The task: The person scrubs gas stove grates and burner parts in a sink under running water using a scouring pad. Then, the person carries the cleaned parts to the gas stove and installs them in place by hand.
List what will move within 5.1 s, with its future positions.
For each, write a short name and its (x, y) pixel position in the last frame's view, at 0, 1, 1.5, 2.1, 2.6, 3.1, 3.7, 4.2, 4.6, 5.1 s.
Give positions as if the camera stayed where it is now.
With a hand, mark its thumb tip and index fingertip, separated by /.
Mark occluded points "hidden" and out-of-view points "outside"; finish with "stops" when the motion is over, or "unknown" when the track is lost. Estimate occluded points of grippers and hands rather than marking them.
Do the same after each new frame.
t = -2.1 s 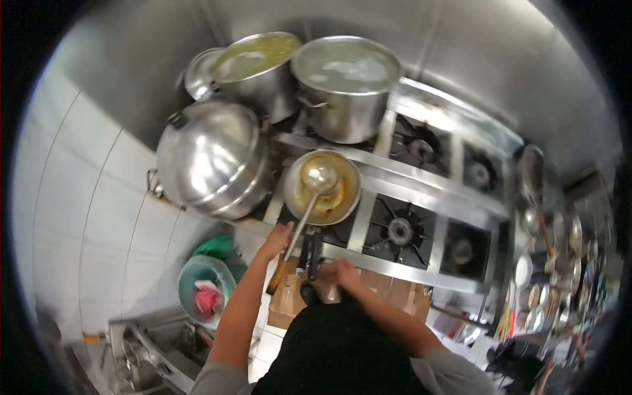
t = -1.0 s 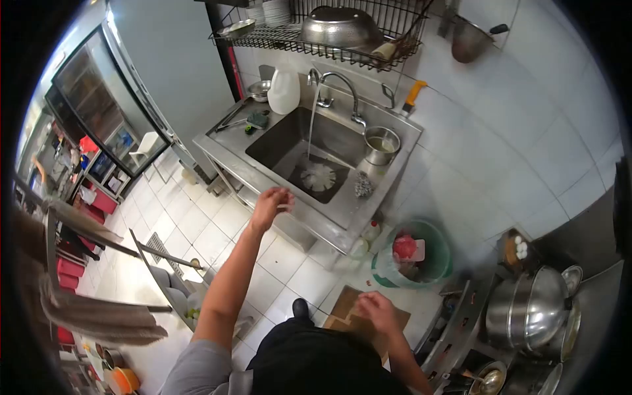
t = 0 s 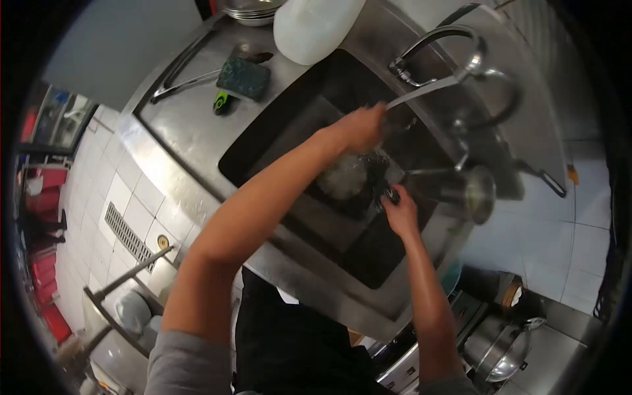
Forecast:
black cast-iron stove grate: (348, 178) (315, 167) (324, 171) (321, 176) (326, 176) (322, 181) (328, 180) (333, 183) stops
steel wool scouring pad: (389, 197) (346, 171) (375, 168) (346, 160) (334, 168) (330, 164) (323, 196) (328, 210) (344, 236) (370, 198)
left hand: (382, 129)/(378, 120) (300, 140)/(299, 127) (301, 138)/(299, 128) (304, 140)/(298, 134) (304, 137)/(299, 130) (305, 135)/(298, 131) (304, 137)/(298, 131) (302, 141)/(296, 135) (302, 137)/(298, 129) (302, 138)/(295, 135)
right hand: (386, 200)/(394, 189) (358, 183)/(349, 173) (377, 171)/(378, 167) (347, 171)/(346, 164) (332, 177)/(334, 173) (327, 181)/(323, 174) (331, 202)/(328, 198) (322, 227)/(319, 220) (345, 250)/(347, 249) (363, 225)/(363, 221)

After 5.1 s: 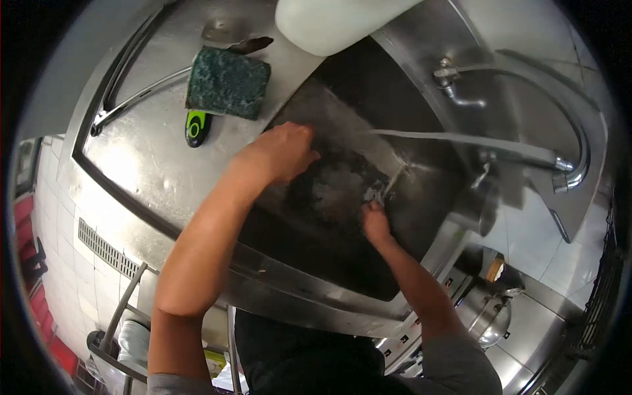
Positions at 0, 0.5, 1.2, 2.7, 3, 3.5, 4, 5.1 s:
black cast-iron stove grate: (336, 192) (341, 194) (329, 191) (330, 195) (334, 196) (329, 169) (368, 167) (371, 218)
steel wool scouring pad: (372, 197) (369, 212) (349, 195) (407, 171) hidden hidden hidden hidden
chrome faucet handle: (481, 175) (481, 175) (481, 175) (481, 175) (481, 175) (481, 175) (481, 175) (490, 187)
left hand: (313, 157)/(300, 148) (313, 158)/(301, 148) (312, 161)/(301, 144) (315, 163)/(304, 153) (313, 168)/(307, 152) (325, 136)/(324, 123) (391, 156)/(388, 128) (365, 190)/(363, 180)
right hand: (363, 221)/(363, 217) (367, 215)/(371, 202) (345, 194)/(347, 186) (387, 189)/(386, 180) (395, 141)/(384, 139) (409, 121)/(385, 113) (467, 136)/(453, 114) (490, 182)/(481, 174)

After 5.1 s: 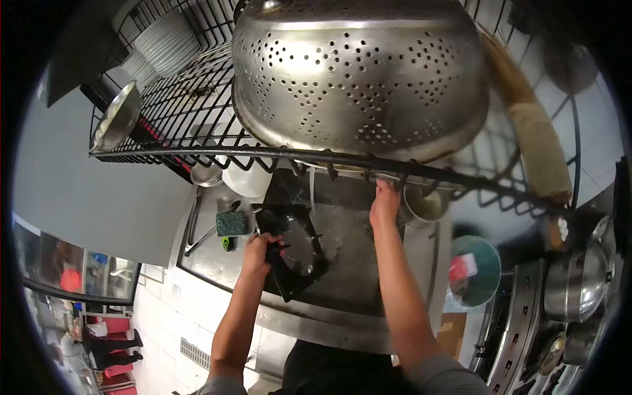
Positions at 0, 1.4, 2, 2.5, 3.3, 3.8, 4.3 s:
black cast-iron stove grate: (291, 250) (318, 322) (409, 388) outside outside outside outside
left hand: (272, 237)/(273, 234) (298, 280)/(308, 288) (377, 386)/(393, 358) outside outside outside/(523, 392) outside/(529, 391)
right hand: (381, 182)/(394, 179) (338, 346)/(359, 334) outside outside outside outside outside

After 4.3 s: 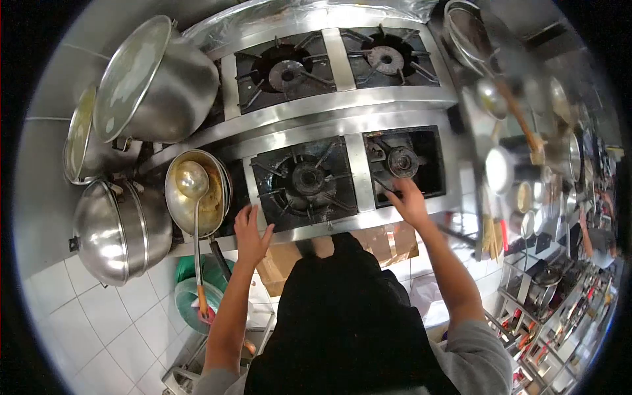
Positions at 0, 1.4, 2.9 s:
left hand: (273, 227)/(256, 206) (291, 272)/(289, 265) (265, 290)/(266, 288)
right hand: (387, 197)/(394, 185) (388, 323)/(388, 321) (395, 286)/(395, 285)

